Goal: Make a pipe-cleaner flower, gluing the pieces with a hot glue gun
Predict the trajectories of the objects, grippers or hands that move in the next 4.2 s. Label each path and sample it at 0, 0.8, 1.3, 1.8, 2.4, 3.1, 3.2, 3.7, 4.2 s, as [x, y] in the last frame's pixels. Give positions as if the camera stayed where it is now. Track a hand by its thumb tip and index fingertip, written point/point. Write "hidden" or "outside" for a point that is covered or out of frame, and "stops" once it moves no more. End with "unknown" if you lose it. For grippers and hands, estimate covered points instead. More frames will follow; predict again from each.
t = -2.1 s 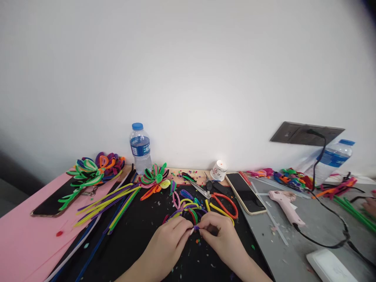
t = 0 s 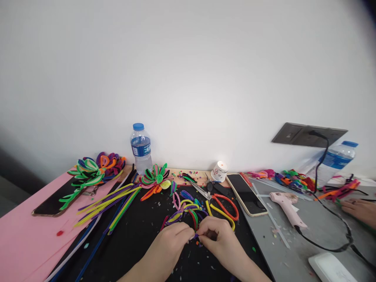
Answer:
purple pipe-cleaner coil: [196, 236] [197, 236] [196, 234] [197, 234] [197, 234] [199, 225] [199, 226] [200, 227] [200, 229]
left hand: [189, 236]/[191, 247] [189, 235]/[191, 249] [190, 231]/[195, 242] [189, 233]/[192, 245] [190, 232]/[194, 243] [188, 226]/[195, 229] [189, 227]/[196, 231] [191, 233]/[199, 229] [192, 236]/[200, 231]
right hand: [204, 237]/[199, 240] [204, 239]/[199, 242] [203, 235]/[199, 237] [203, 235]/[199, 238] [202, 234]/[199, 237] [202, 226]/[200, 226] [201, 227]/[199, 227] [201, 228]/[200, 229] [202, 229]/[201, 230]

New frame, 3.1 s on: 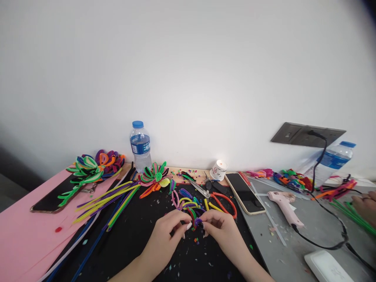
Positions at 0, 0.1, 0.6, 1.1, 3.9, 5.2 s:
purple pipe-cleaner coil: [197, 222] [198, 223] [198, 224] [198, 226] [180, 205] [184, 212]
pink hot glue gun: [284, 204] [284, 204] [284, 204] [284, 204] [277, 188] [219, 213]
left hand: [187, 224]/[193, 226] [187, 224]/[194, 228] [189, 230]/[198, 226] [190, 233]/[198, 228] [178, 206]/[180, 201] [183, 212]/[184, 206]
right hand: [200, 224]/[198, 224] [200, 224]/[198, 224] [199, 226]/[198, 226] [200, 226]/[199, 227] [259, 192]/[256, 190] [213, 218]/[212, 221]

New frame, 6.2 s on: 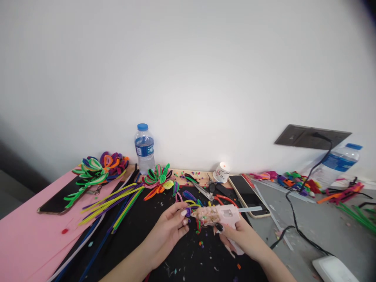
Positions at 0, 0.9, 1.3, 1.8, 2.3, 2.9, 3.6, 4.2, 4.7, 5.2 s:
right hand: [217, 224]/[219, 227] [217, 223]/[215, 220] [216, 225]/[219, 227] [218, 221]/[217, 222] [217, 223]/[218, 224] [215, 226]/[217, 225] [217, 222]/[217, 221] [216, 221]/[217, 224] [216, 225]/[221, 230] [217, 222]/[218, 224]

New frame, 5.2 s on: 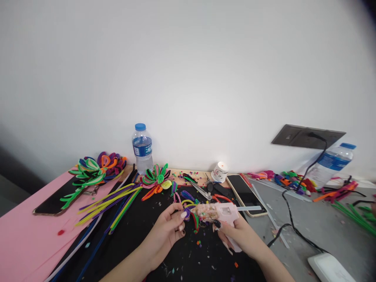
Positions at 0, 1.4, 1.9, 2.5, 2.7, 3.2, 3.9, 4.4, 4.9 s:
purple pipe-cleaner coil: [187, 214] [187, 213] [186, 211] [186, 213] [187, 213] [188, 214] [187, 215] [183, 210] [177, 208]
pink hot glue gun: [224, 215] [223, 215] [222, 216] [222, 215] [223, 214] [225, 215] [230, 209] [280, 198] [280, 198]
left hand: [187, 213]/[183, 210] [186, 212]/[183, 209] [185, 212]/[183, 209] [186, 212]/[183, 209] [186, 213]/[183, 210] [187, 214]/[184, 212] [187, 214]/[185, 211] [183, 211]/[181, 207] [176, 211]/[176, 204]
right hand: [215, 221]/[216, 223] [215, 223]/[219, 226] [214, 225]/[220, 230] [214, 224]/[219, 229] [214, 223]/[217, 226] [215, 221]/[217, 226] [221, 213]/[221, 214] [276, 201]/[282, 202] [272, 194]/[272, 196]

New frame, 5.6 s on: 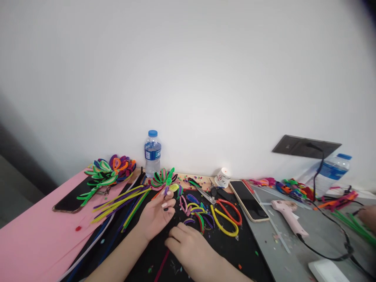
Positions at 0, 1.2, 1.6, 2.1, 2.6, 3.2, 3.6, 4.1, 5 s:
purple pipe-cleaner coil: [166, 190] [199, 232] [199, 233] [199, 232] [188, 208] [192, 211] stops
magenta pipe cleaner: [163, 262] [214, 210] [213, 211] [215, 214] [218, 212] [213, 214] [211, 211] [208, 210] [205, 217]
left hand: [167, 195]/[165, 192] [199, 230]/[199, 226] [199, 231]/[199, 226] [199, 231]/[200, 225] [185, 207]/[185, 204] [190, 211]/[188, 208] stops
right hand: [173, 249]/[168, 249] [201, 222]/[201, 221] [228, 198]/[227, 196] [211, 213]/[212, 216] [217, 213]/[211, 200] [213, 211]/[214, 205] [212, 215]/[206, 208] [212, 217]/[203, 208] [209, 222]/[199, 212]

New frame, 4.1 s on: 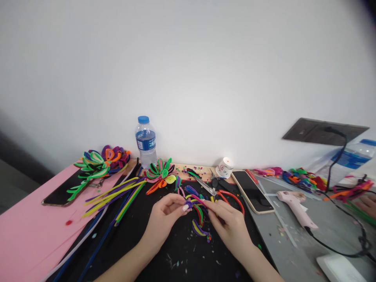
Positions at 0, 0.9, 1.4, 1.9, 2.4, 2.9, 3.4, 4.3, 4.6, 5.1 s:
purple pipe-cleaner coil: [189, 205] [189, 205] [190, 206] [191, 208] [192, 211] stops
magenta pipe cleaner: [207, 206] [203, 214] [205, 217] [208, 228] [207, 224] [206, 223] [206, 223] [205, 220] stops
left hand: [189, 207]/[185, 203] [189, 207]/[185, 203] [189, 208]/[185, 203] [190, 210]/[187, 206] [192, 212]/[189, 208] [193, 212]/[189, 207] [192, 213]/[190, 208] [192, 212]/[189, 206] [191, 211]/[190, 210] [191, 212]/[189, 211]
right hand: [211, 211]/[201, 202] [209, 217]/[197, 206] [208, 220]/[195, 204] [207, 224]/[198, 202] [207, 219]/[196, 208] stops

